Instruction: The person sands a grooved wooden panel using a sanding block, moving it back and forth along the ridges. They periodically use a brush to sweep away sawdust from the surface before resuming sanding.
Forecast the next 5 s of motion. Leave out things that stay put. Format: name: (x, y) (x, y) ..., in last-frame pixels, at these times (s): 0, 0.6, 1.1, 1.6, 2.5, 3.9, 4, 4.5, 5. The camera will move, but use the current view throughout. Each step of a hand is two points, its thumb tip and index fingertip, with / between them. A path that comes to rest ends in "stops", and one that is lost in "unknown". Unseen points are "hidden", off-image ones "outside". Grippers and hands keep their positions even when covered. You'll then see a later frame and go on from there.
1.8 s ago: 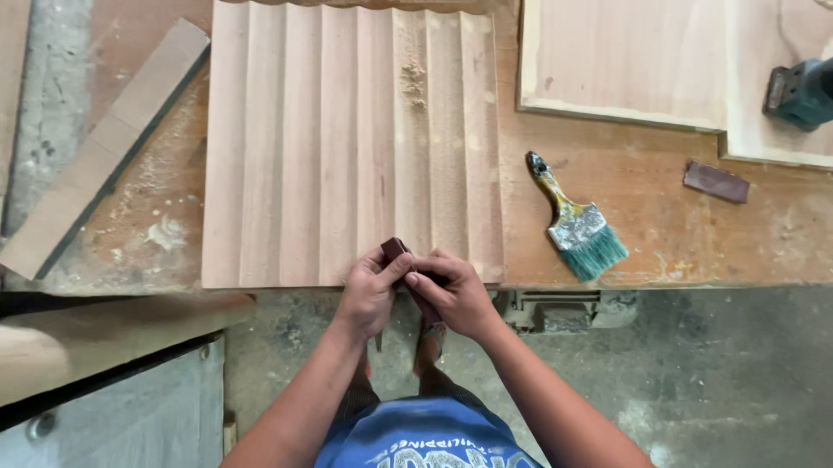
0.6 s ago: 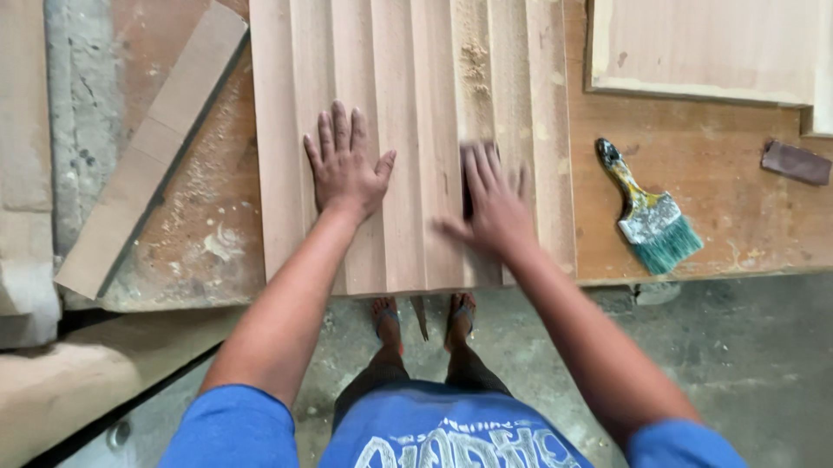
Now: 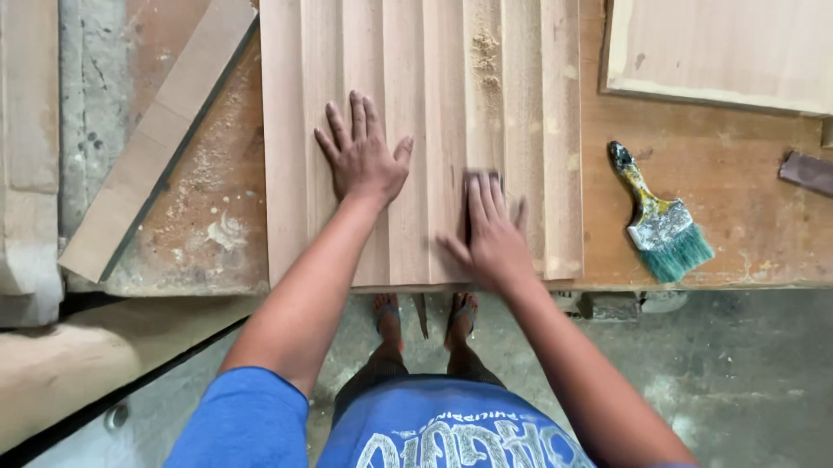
dark maroon sandpaper sanding block: (483, 203) (486, 201) (481, 139) (480, 118) (480, 103) (483, 158) (481, 106) (480, 119) (483, 137)
right hand: (434, 233)/(471, 180) (432, 244)/(471, 176) (424, 173)/(469, 110) (421, 153)/(468, 99) (410, 131)/(467, 85) (418, 199)/(468, 128) (420, 143)/(469, 86) (424, 162)/(469, 98) (421, 183)/(471, 116)

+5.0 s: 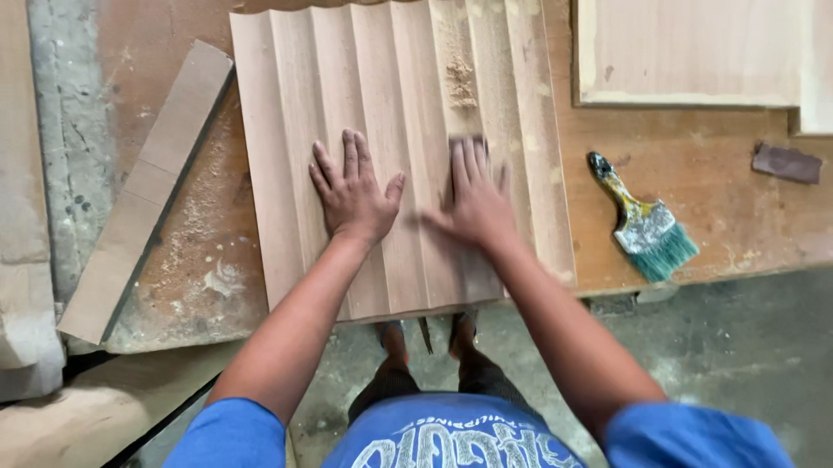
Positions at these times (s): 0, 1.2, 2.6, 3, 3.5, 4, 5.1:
dark maroon sandpaper sanding block: (469, 166) (494, 229) (494, 260) (491, 268) (493, 275) (499, 268) (479, 158)
right hand: (413, 217)/(455, 146) (433, 278)/(481, 207) (443, 307)/(478, 238) (442, 321)/(477, 253) (441, 322)/(483, 260) (453, 315)/(486, 251) (418, 208)/(460, 133)

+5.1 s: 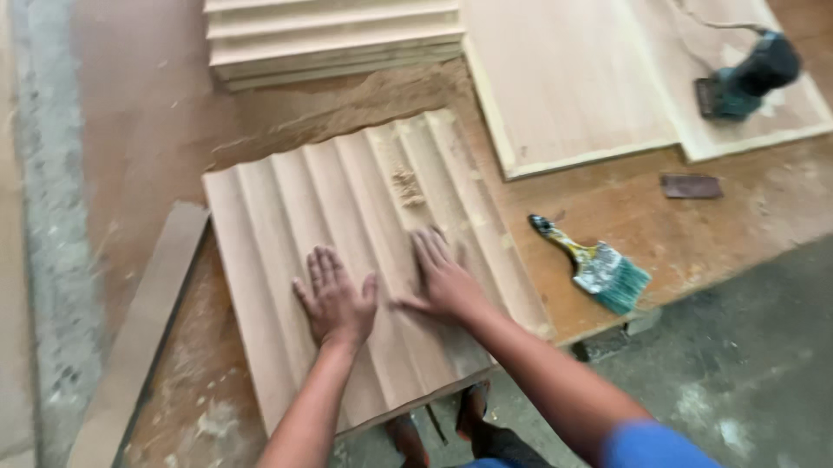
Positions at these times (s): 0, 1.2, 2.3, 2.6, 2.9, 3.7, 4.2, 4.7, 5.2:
dark maroon sandpaper sanding block: (431, 251) (435, 274) (473, 360) (427, 257) (438, 275) (424, 245) (468, 346) (417, 341) (448, 383)
left hand: (374, 277)/(331, 251) (373, 279)/(330, 253) (374, 278)/(331, 253) (373, 280)/(330, 253) (376, 278)/(331, 252) (375, 282)/(331, 255) (494, 374)/(434, 339) (423, 350)/(417, 338) (524, 417)/(456, 372)
right hand: (388, 306)/(411, 233) (403, 335)/(416, 257) (438, 423)/(456, 343) (393, 314)/(412, 241) (403, 327)/(420, 255) (429, 271)/(417, 239) (487, 346)/(482, 332) (516, 297)/(526, 288) (478, 271)/(503, 228)

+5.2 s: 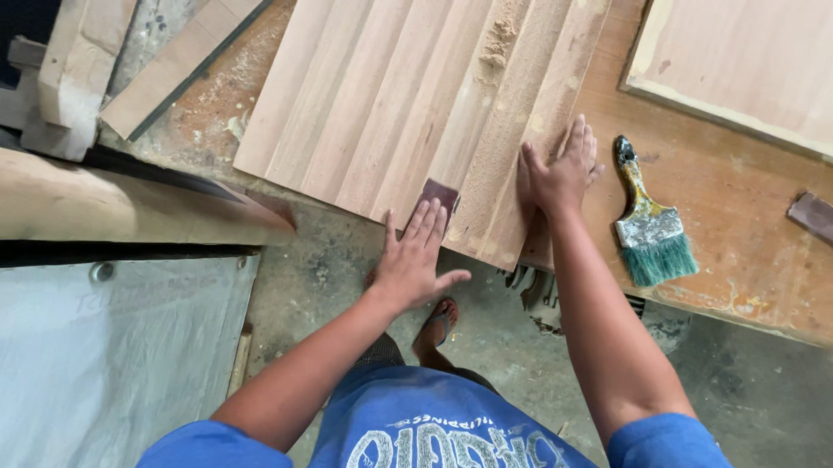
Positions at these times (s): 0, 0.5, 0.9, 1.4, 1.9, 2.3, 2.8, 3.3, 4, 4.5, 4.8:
dark maroon sandpaper sanding block: (431, 212) (435, 208) (442, 192) (448, 172) (444, 184) (457, 151) (447, 176) (485, 77) (449, 164) (474, 106) (441, 183)
left hand: (475, 278)/(444, 212) (483, 294)/(449, 209) (486, 277)/(454, 191) (493, 244)/(460, 172) (487, 270)/(458, 184) (500, 234)/(470, 149) (490, 263)/(459, 178) (540, 136)/(505, 67) (491, 247)/(465, 161) (528, 175)/(487, 104) (483, 259)/(454, 177)
right hand: (526, 144)/(580, 118) (523, 127)/(575, 115) (520, 130)/(574, 116) (519, 130)/(572, 117) (520, 129)/(573, 117) (519, 131)/(573, 119) (521, 129)/(574, 116) (529, 131)/(577, 117) (522, 128)/(576, 116) stops

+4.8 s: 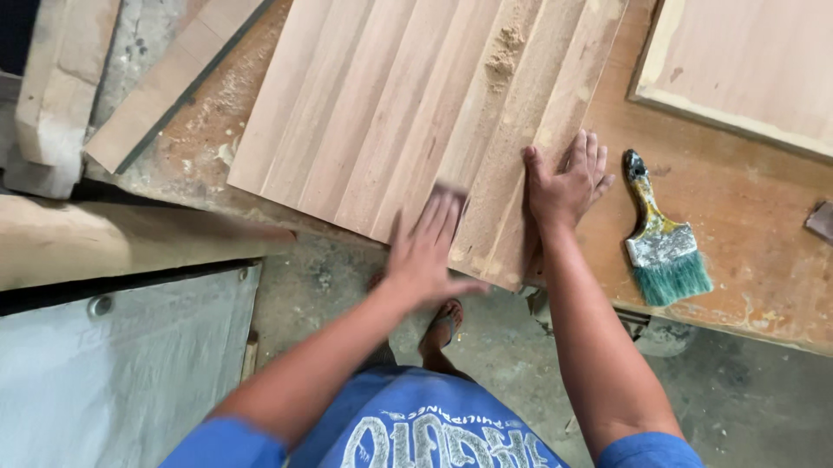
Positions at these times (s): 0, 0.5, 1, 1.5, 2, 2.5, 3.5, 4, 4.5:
dark maroon sandpaper sanding block: (442, 214) (448, 194) (464, 161) (474, 133) (480, 116) (480, 117) (462, 162) (451, 191) (441, 222)
left hand: (488, 294)/(456, 207) (491, 269)/(463, 187) (519, 235)/(479, 154) (525, 209)/(490, 127) (531, 193)/(494, 114) (536, 199)/(496, 115) (508, 241)/(476, 158) (497, 275)/(464, 185) (487, 310)/(454, 222)

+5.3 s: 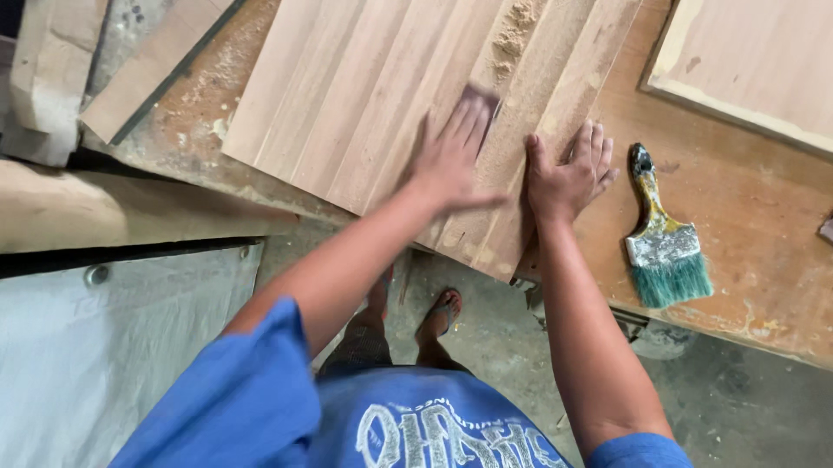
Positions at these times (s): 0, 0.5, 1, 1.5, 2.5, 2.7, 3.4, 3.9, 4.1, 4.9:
dark maroon sandpaper sanding block: (472, 117) (467, 129) (456, 156) (440, 191) (426, 212) (476, 107) (435, 199) (427, 222) (446, 235) (520, 286)
left hand: (516, 207)/(488, 114) (510, 220)/(481, 125) (496, 242)/(471, 151) (477, 289)/(453, 191) (465, 308)/(441, 214) (523, 190)/(496, 98) (469, 298)/(449, 199) (420, 281)/(438, 221) (424, 276)/(452, 258) (300, 168)/(251, 113)
right hand: (528, 138)/(587, 123) (527, 137)/(588, 121) (526, 137)/(587, 123) (527, 135)/(590, 120) (525, 134)/(588, 121) (528, 135)/(589, 121) (530, 137)/(591, 120) (527, 137)/(587, 119) (484, 215)/(515, 166) (498, 291)/(513, 300)

